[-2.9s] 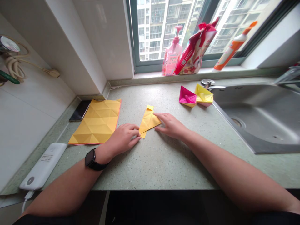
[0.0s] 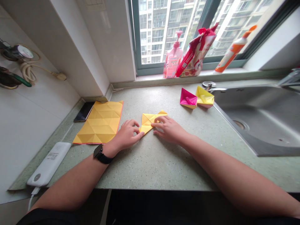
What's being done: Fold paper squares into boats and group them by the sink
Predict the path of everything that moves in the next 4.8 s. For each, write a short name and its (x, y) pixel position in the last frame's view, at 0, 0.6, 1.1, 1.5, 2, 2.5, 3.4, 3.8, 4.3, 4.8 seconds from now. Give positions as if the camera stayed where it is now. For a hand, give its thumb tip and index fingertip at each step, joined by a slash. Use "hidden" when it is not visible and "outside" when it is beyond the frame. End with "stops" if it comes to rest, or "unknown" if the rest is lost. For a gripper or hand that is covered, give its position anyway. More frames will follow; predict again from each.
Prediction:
yellow folded origami paper: (150, 122) (148, 122) (139, 124) (139, 125) (139, 125) (139, 125) (140, 128) (140, 128) (142, 128) (143, 127)
left hand: (143, 132)/(138, 138) (142, 136)/(146, 138) (148, 142)/(153, 138) (146, 141)/(152, 135) (146, 142)/(152, 135) (147, 144)/(154, 137) (153, 148)/(157, 137) (153, 148)/(156, 140) (152, 147)/(156, 139) (155, 147)/(159, 135)
right hand: (154, 132)/(150, 128) (153, 133)/(149, 126) (152, 134)/(152, 134) (157, 130)/(156, 132) (156, 133)/(156, 134) (158, 128)/(157, 130) (156, 129)/(156, 130) (155, 134)/(151, 124) (160, 131)/(157, 118) (159, 123)/(158, 126)

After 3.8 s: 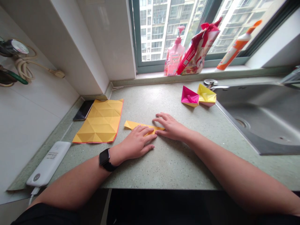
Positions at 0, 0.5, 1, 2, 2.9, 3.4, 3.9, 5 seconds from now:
yellow folded origami paper: (141, 126) (142, 127) (144, 126) (147, 132) (147, 121) stops
left hand: (154, 147)/(158, 139) (153, 146)/(157, 138) (156, 146)/(160, 134) (128, 128)/(132, 129) (143, 132)/(147, 128) (144, 132)/(146, 129) (143, 134)/(147, 133) (143, 143)/(144, 145)
right hand: (155, 133)/(152, 122) (160, 130)/(158, 117) (161, 122)/(159, 125) (161, 126)/(160, 129) (155, 135)/(150, 135) (154, 136)/(148, 135) (154, 139)/(147, 135) (155, 132)/(149, 131)

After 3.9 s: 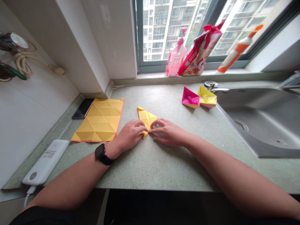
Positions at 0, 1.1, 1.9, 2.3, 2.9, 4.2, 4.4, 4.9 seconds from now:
yellow folded origami paper: (147, 120) (146, 121) (148, 126) (147, 126) (152, 131) (155, 125) stops
left hand: (144, 134)/(148, 134) (143, 143)/(144, 146) (143, 139)/(147, 142) (143, 139)/(148, 142) (140, 131)/(144, 118) (149, 142)/(149, 119) (149, 139)/(149, 119) (150, 138)/(147, 118)
right hand: (154, 139)/(147, 135) (155, 132)/(149, 132) (158, 125)/(153, 123) (158, 124)/(154, 124) (159, 122)/(155, 124) (150, 138)/(145, 118) (150, 137)/(147, 115) (151, 137)/(148, 114)

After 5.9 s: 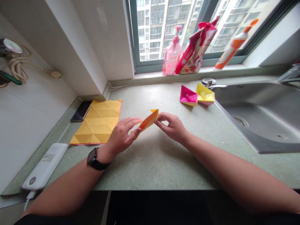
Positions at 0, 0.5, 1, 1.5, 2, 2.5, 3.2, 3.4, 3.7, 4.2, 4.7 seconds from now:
yellow folded origami paper: (148, 121) (138, 127) (147, 128) (146, 126) (147, 127) (148, 130) (148, 130) (148, 130) (148, 130) (148, 130) (147, 128)
left hand: (141, 129)/(144, 123) (136, 126)/(140, 121) (139, 125)/(141, 116) (137, 127)/(142, 119) (134, 127)/(141, 121) (140, 131)/(144, 131) (147, 135)/(148, 122) (147, 134)/(147, 120) (148, 134)/(147, 120) (149, 135)/(148, 121) (151, 136)/(148, 120)
right hand: (155, 122)/(155, 123) (148, 138)/(146, 114) (154, 124)/(147, 115) (158, 123)/(150, 119) (158, 124)/(151, 121) (158, 129)/(150, 131) (150, 134)/(145, 122) (149, 132)/(144, 121) (148, 131)/(145, 120) (147, 130)/(145, 117) (146, 131)/(146, 117)

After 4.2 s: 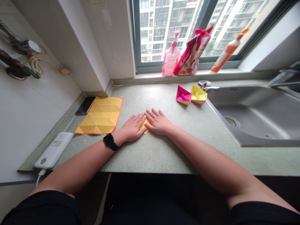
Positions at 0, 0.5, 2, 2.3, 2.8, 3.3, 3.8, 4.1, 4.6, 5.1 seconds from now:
left hand: (146, 128)/(146, 116) (148, 130)/(146, 116) (140, 125)/(144, 126) (139, 124)/(142, 125) (140, 123)/(140, 127) (141, 123)/(140, 120) (144, 126)/(148, 125) stops
right hand: (145, 124)/(144, 114) (144, 126)/(144, 114) (148, 128)/(142, 122) (149, 124)/(143, 125) (151, 124)/(149, 126) (152, 121)/(148, 118) (154, 118)/(149, 114) (151, 124)/(149, 125) (156, 121)/(159, 126) (157, 118)/(155, 120)

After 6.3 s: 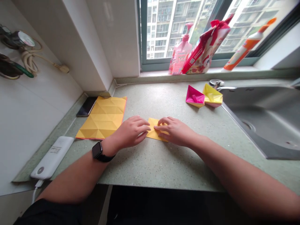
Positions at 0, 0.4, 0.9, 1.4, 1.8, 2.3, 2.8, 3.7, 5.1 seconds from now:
yellow folded origami paper: (155, 129) (155, 129) (158, 129) (158, 130) (159, 130) (157, 124) (158, 121) (159, 118) (153, 124)
left hand: (148, 133)/(151, 133) (148, 137)/(149, 137) (147, 137)/(148, 139) (147, 136)/(148, 139) (148, 136)/(148, 137) (145, 126)/(147, 121) (142, 121)/(143, 123) (147, 123)/(143, 126) (144, 131)/(148, 129)
right hand: (159, 134)/(154, 131) (156, 137)/(150, 135) (165, 131)/(160, 129) (167, 120)/(166, 122) (165, 123)/(165, 123) (165, 118)/(161, 115) (165, 120)/(165, 122) (161, 124)/(160, 113) (163, 128)/(160, 129)

